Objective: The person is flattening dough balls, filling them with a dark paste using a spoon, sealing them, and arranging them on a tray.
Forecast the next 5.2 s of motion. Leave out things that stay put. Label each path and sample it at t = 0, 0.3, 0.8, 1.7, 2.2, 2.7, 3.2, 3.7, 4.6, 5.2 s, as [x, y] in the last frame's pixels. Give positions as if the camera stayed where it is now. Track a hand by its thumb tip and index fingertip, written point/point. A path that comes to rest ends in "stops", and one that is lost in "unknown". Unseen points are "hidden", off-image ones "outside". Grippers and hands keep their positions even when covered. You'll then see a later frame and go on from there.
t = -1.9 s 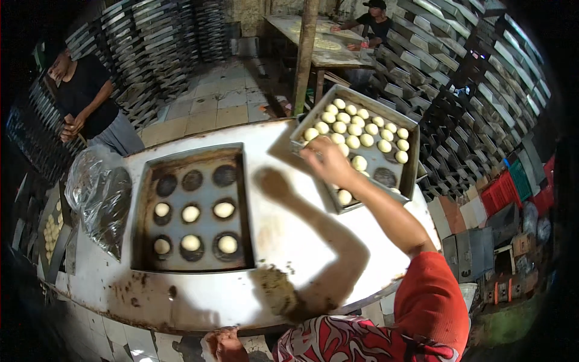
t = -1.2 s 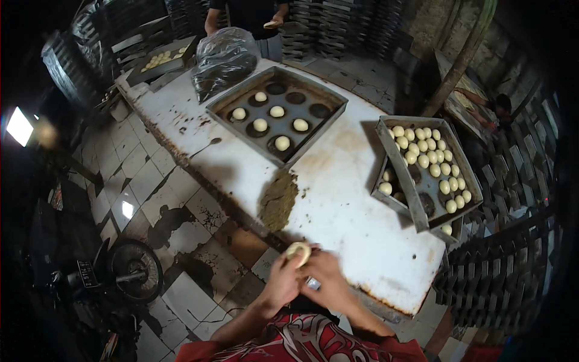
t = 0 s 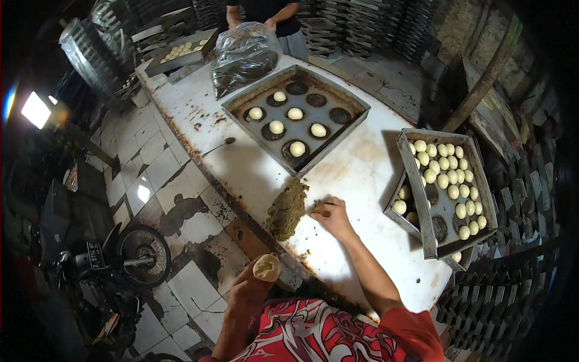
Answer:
pale dough ball: [266, 268] [299, 220] [328, 255] hidden hidden [345, 119] [339, 114] stops
pale dough ball: hidden hidden hidden hidden hidden hidden [428, 177] [305, 284] [267, 295] [302, 200]
left hand: [256, 282]/[263, 259] [289, 229]/[301, 218] [328, 249]/[347, 240] [249, 248]/[240, 221] [242, 193]/[251, 184] [224, 178]/[237, 175] [260, 228]/[273, 224] [286, 263]/[298, 255] [266, 293]/[270, 279] [302, 211]/[311, 204]
right hand: [311, 218]/[316, 212] [299, 236]/[315, 211] [343, 252]/[348, 245] [380, 255]/[381, 254] [339, 278]/[345, 275] [338, 121]/[349, 116] [427, 173]/[431, 180] [295, 299]/[290, 287] [304, 222]/[304, 212] [296, 237]/[306, 217]

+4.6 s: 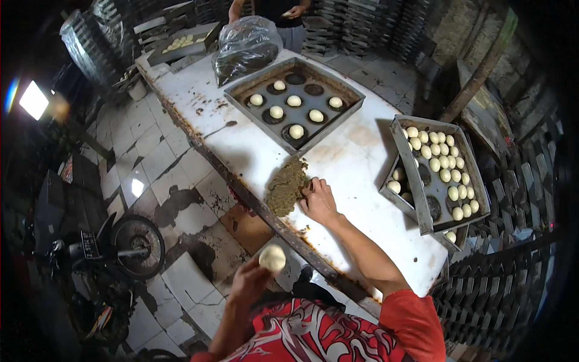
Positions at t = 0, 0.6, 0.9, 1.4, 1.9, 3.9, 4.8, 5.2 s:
pale dough ball: [272, 259] [306, 204] [326, 209] [366, 234] hidden [313, 86] stops
pale dough ball: hidden hidden hidden hidden hidden [297, 238] [259, 280] [298, 208]
small lump of dark paste: hidden hidden hidden hidden hidden hidden [310, 175] [322, 188]
left hand: [267, 268]/[271, 256] [305, 184]/[313, 179] [328, 184]/[337, 170] [362, 231]/[371, 219] [272, 232]/[276, 211] [263, 240]/[280, 234] [251, 284]/[257, 270] [290, 210]/[299, 202]
right hand: [305, 200]/[305, 191] [299, 208]/[309, 189] [352, 203]/[355, 195] [360, 256]/[361, 251] [370, 233]/[372, 234] [316, 251]/[319, 245] [309, 183]/[311, 180] [324, 200]/[324, 189]

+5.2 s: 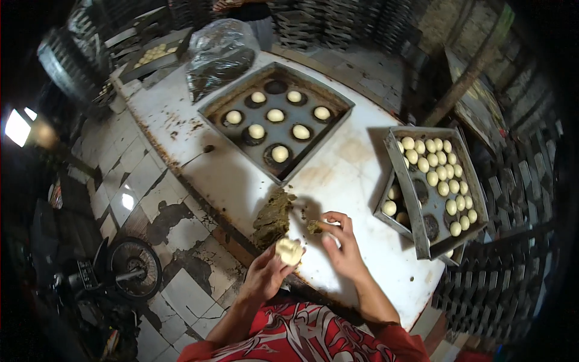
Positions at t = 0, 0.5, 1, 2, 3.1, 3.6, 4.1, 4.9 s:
pale dough ball: [289, 251] [305, 251] [365, 276] [326, 261] [276, 84] stops
left hand: [279, 254]/[289, 241] [305, 256]/[317, 214] [368, 281]/[380, 264] [223, 198]/[222, 187] [218, 185]/[217, 176] [197, 236]/[199, 231] [196, 181]/[200, 177] [182, 209]/[185, 204]
right hand: [315, 241]/[315, 227] [315, 245]/[321, 234] [382, 287]/[382, 283] [321, 261]/[320, 247] [309, 211]/[311, 198] [307, 181]/[305, 187] [286, 146]/[293, 137] [318, 137]/[311, 133]

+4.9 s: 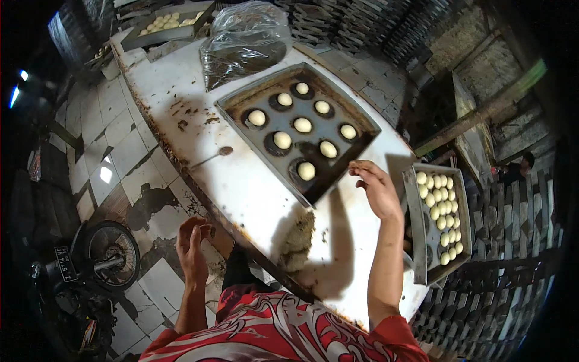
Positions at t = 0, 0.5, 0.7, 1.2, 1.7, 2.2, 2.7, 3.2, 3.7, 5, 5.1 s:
square metal baking tray: hidden hidden hidden hidden [409, 282] [409, 282] [415, 286] [403, 289] [405, 354] [313, 121] [310, 122]
left hand: [198, 227]/[200, 219] [219, 270]/[219, 261] [199, 240]/[204, 235] [296, 226]/[307, 220] [382, 360]/[384, 356] [397, 338]/[394, 338] [393, 295]/[390, 296] [382, 297]/[380, 298] outside [257, 144]/[260, 140] [252, 140]/[254, 135]
right hand: [359, 170]/[351, 163] [299, 150]/[301, 145] [305, 150]/[306, 149] [287, 260]/[301, 235] outside outside outside outside [420, 357]/[411, 351] [415, 312]/[419, 303] [411, 309]/[415, 301]

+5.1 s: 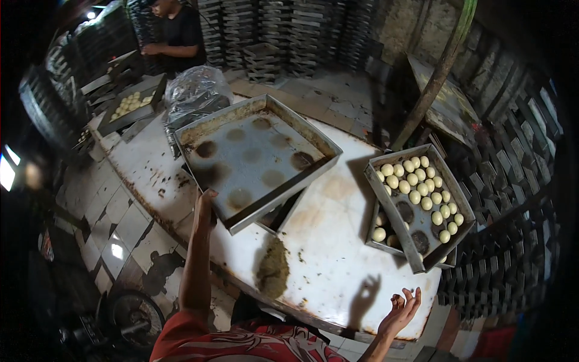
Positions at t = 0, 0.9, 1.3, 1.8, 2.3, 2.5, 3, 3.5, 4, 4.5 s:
square metal baking tray: [256, 160] [264, 167] [271, 155] [263, 159] stops
pale dough ball: hidden hidden [390, 181] [297, 305] [248, 356] [254, 346] [263, 327] [246, 276] [292, 293] [370, 301]
small lump of dark paste: hidden hidden hidden hidden hidden hidden hidden [293, 279] [328, 287] [369, 295]
left hand: [212, 192]/[214, 187] [196, 181]/[191, 175] [231, 208]/[221, 203] [269, 301]/[285, 294] [239, 357]/[249, 346] [256, 344]/[255, 337] [262, 327]/[259, 317] [237, 286]/[251, 268] [283, 300]/[296, 286] [354, 306]/[363, 294]
right hand: [414, 299]/[419, 289] [315, 191]/[322, 175] [381, 187]/[384, 180] [296, 314]/[308, 307] [257, 316]/[259, 308] [282, 289]/[284, 277] [278, 279]/[283, 273] [289, 285]/[298, 281] [326, 288]/[332, 286] [357, 315]/[368, 298]

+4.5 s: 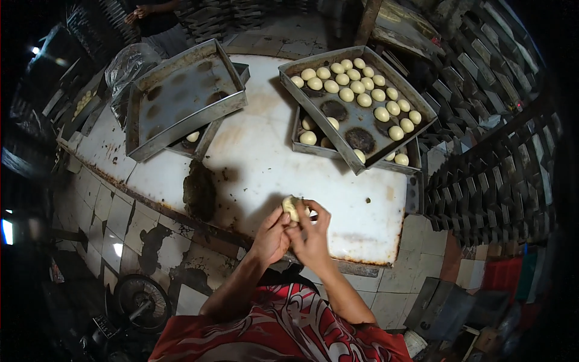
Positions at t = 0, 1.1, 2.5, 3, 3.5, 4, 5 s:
pale dough ball: [294, 208] [275, 230] hidden [193, 110] [183, 115] stops
pale dough ball: hidden hidden [362, 114] [144, 209] [170, 202] [241, 277] [214, 192]
left hand: [283, 218]/[292, 203] [275, 235]/[277, 209] [363, 103]/[365, 99] [141, 209]/[147, 204] [179, 212]/[187, 197] [239, 280]/[243, 270] [214, 189]/[224, 177]
right hand: [288, 228]/[297, 206] [286, 234]/[288, 230] [344, 227]/[350, 221] [187, 114]/[193, 105] [157, 168]/[161, 169] [218, 189]/[222, 181] [208, 214]/[215, 198]

